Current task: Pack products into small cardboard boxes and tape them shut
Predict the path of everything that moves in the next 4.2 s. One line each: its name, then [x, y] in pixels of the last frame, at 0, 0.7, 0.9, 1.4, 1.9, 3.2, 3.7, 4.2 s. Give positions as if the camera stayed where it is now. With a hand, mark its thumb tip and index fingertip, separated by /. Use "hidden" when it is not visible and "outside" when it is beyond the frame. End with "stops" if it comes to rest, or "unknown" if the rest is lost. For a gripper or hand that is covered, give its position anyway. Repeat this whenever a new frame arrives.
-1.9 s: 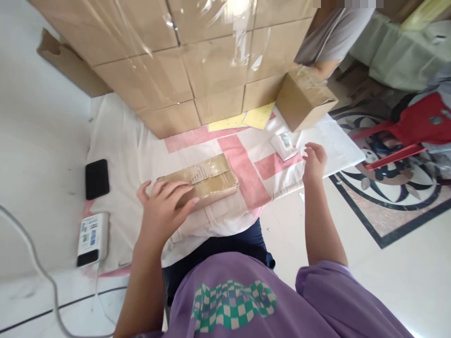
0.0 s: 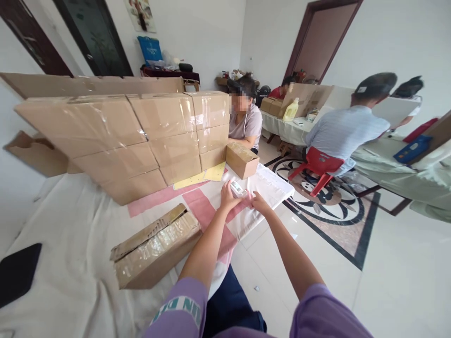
small taped cardboard box: [156, 247] [156, 247] [156, 247] [153, 248] [153, 246] [216, 254] [220, 188] [222, 148]
left hand: [243, 198]/[232, 183] [175, 282]/[174, 295] [130, 283]/[132, 295] [124, 254]/[110, 270] [130, 255]/[116, 259] [184, 268]/[183, 247] [168, 252]/[168, 254] [93, 243]/[92, 246]

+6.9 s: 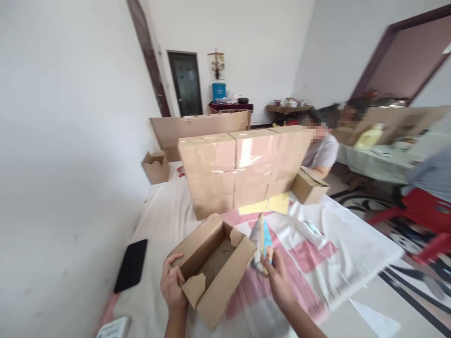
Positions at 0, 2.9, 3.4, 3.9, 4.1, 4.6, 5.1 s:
small taped cardboard box: [213, 268] [260, 242] [270, 250] [260, 262] [260, 264] [264, 270] [261, 264]
blue and yellow product packet: hidden [259, 249] [274, 267] stops

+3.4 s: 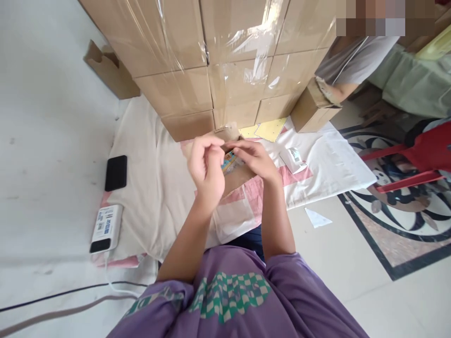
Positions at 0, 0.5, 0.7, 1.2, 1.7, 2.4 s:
small taped cardboard box: [229, 164] [223, 176] [223, 177] [223, 179] [221, 174] [225, 176]
right hand: [235, 149]/[228, 146] [249, 174]/[251, 159] [245, 174]/[247, 154] [250, 178]/[250, 178] [260, 170]/[250, 174] [252, 167]/[257, 147]

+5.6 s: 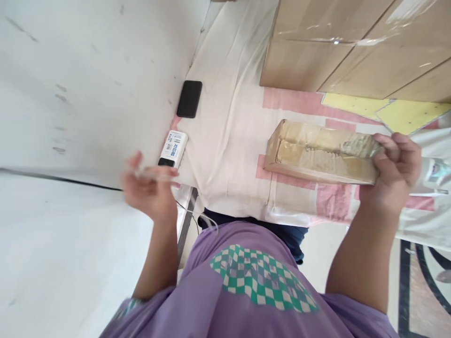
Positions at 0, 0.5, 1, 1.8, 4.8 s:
small taped cardboard box: [324, 153] [323, 153] [316, 155] [306, 154] [297, 149]
left hand: [160, 164]/[136, 144] [207, 261]/[221, 262] [243, 188]/[235, 164] [297, 161]/[311, 143] [419, 191]/[437, 166]
right hand: [369, 159]/[397, 139] [374, 162]/[397, 141] [379, 156]/[392, 139] [443, 190]/outside unknown

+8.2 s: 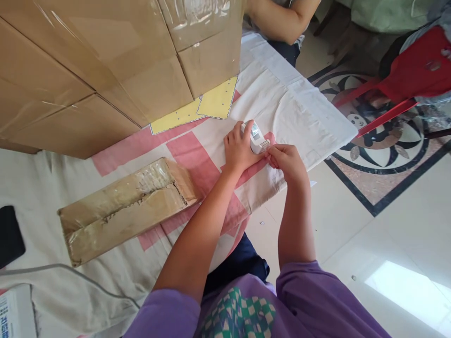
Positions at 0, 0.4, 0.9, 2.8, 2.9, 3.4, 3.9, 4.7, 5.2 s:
small taped cardboard box: [127, 209] [127, 209] [127, 209] [141, 205] [143, 204] [142, 204] [139, 208] [139, 208] [132, 213]
left hand: [269, 147]/[252, 121] [268, 146]/[251, 121] [265, 150]/[253, 123] [121, 214]/[120, 197] [124, 210]/[123, 194] [127, 205]/[120, 194] [117, 215]/[118, 205] [106, 202]/[111, 188] [125, 201]/[115, 175]
right hand: [266, 148]/[267, 157] [269, 153]/[270, 162] [268, 153]/[272, 166] [192, 189]/[178, 168] [191, 189]/[178, 169] [189, 191]/[177, 175] [187, 191]/[177, 177] [187, 189]/[179, 175] [180, 191]/[175, 179]

